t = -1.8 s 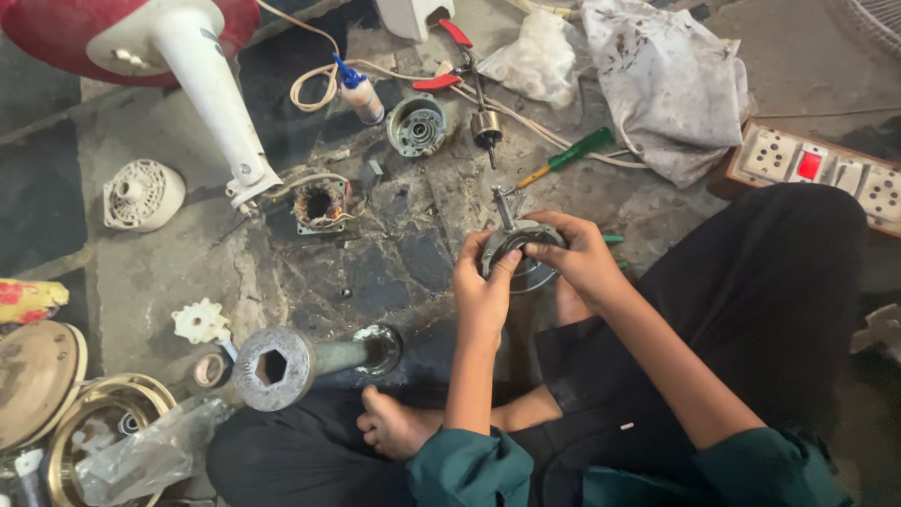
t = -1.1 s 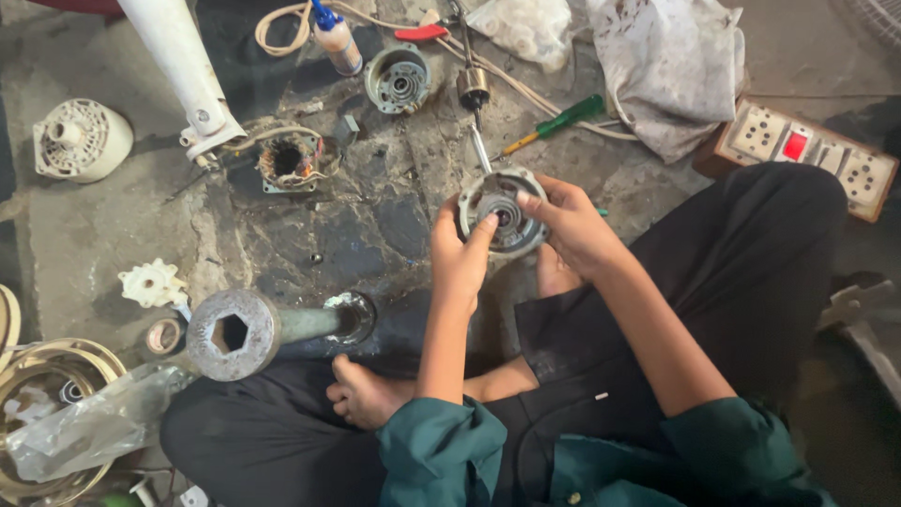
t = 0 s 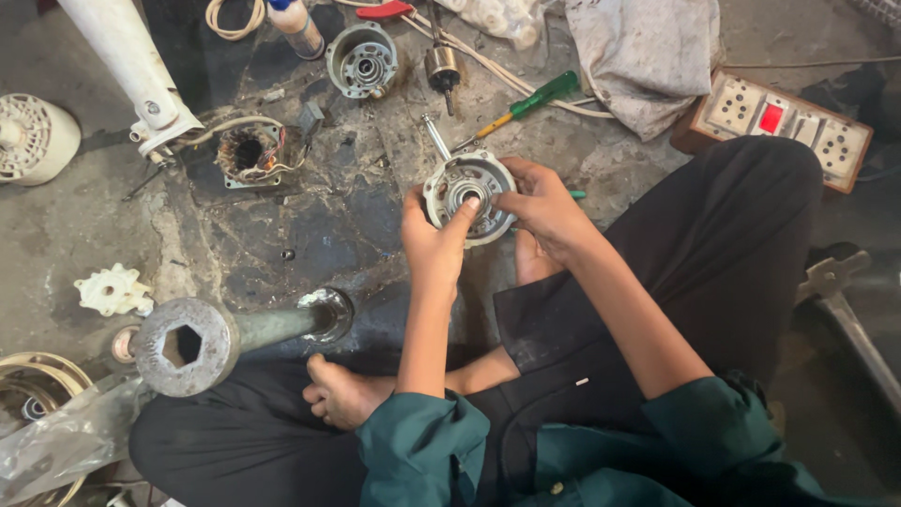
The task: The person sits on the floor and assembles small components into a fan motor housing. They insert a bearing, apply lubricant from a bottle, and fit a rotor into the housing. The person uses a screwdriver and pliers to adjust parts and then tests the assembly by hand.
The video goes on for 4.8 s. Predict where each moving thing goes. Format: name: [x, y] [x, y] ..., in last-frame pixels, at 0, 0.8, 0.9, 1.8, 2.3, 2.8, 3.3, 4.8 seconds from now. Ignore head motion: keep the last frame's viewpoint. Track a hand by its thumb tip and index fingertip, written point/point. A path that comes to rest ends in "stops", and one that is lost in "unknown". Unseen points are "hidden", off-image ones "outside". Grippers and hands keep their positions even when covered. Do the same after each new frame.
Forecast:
left hand: [474, 201]/[445, 182] [473, 203]/[440, 181] [472, 203]/[438, 179] [463, 200]/[434, 170] [472, 212]/[437, 165] [466, 217]/[431, 170] [465, 221]/[432, 175] [459, 209]/[445, 172]
right hand: [494, 202]/[481, 167] [486, 207]/[480, 173] [486, 210]/[481, 173] [483, 204]/[478, 182] [487, 205]/[488, 189] [479, 217]/[487, 181] [462, 212]/[471, 187] [474, 209]/[482, 181]

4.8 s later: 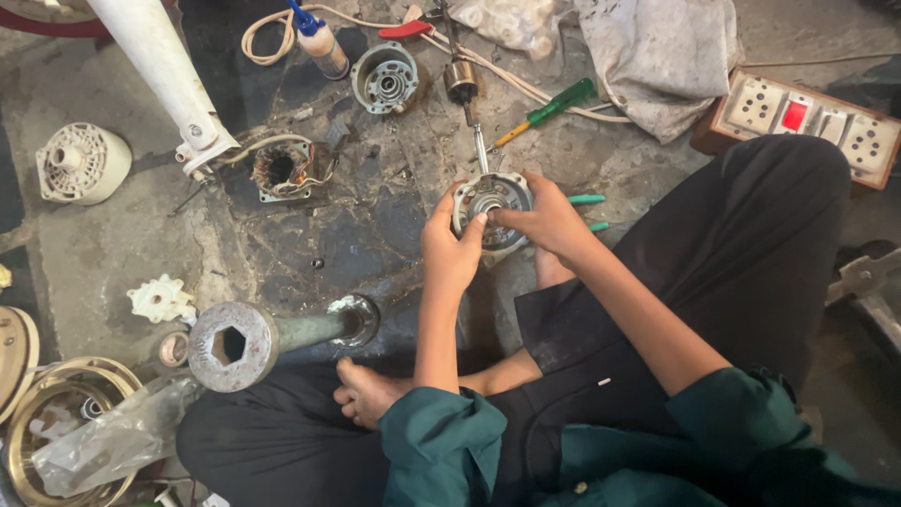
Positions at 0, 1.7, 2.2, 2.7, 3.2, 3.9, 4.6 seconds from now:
grey motor end housing with metal pin: [491, 211] hidden hidden [451, 209] [509, 149] [566, 11] [554, 37]
green-handled pliers: [586, 210] [586, 210] [586, 210] [586, 210] [586, 210] [550, 187] [532, 195]

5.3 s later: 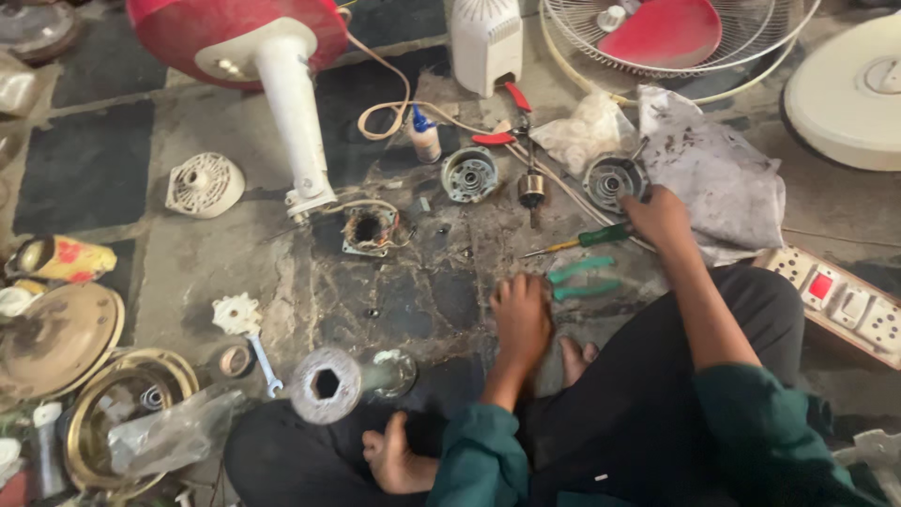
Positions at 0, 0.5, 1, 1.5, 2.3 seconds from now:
grey motor end housing with metal pin: [615, 183] [601, 119] stops
green-handled pliers: [574, 279] [556, 200] [551, 171] stops
green and yellow screwdriver: [586, 239] [567, 176] [566, 156] stops
metal rotor with shaft: [531, 189] [531, 171] [522, 144] stops
cream mixer grinder base: [847, 96] [847, 96] [847, 96] outside [893, 198]
left hand: [541, 303]/[540, 280] [523, 227]/[517, 211] [516, 246]/[500, 230] [498, 212]/[488, 210] [719, 229]/[680, 212]
right hand: [614, 189]/[639, 197] [654, 198]/[666, 192] [755, 173]/[762, 163] outside outside

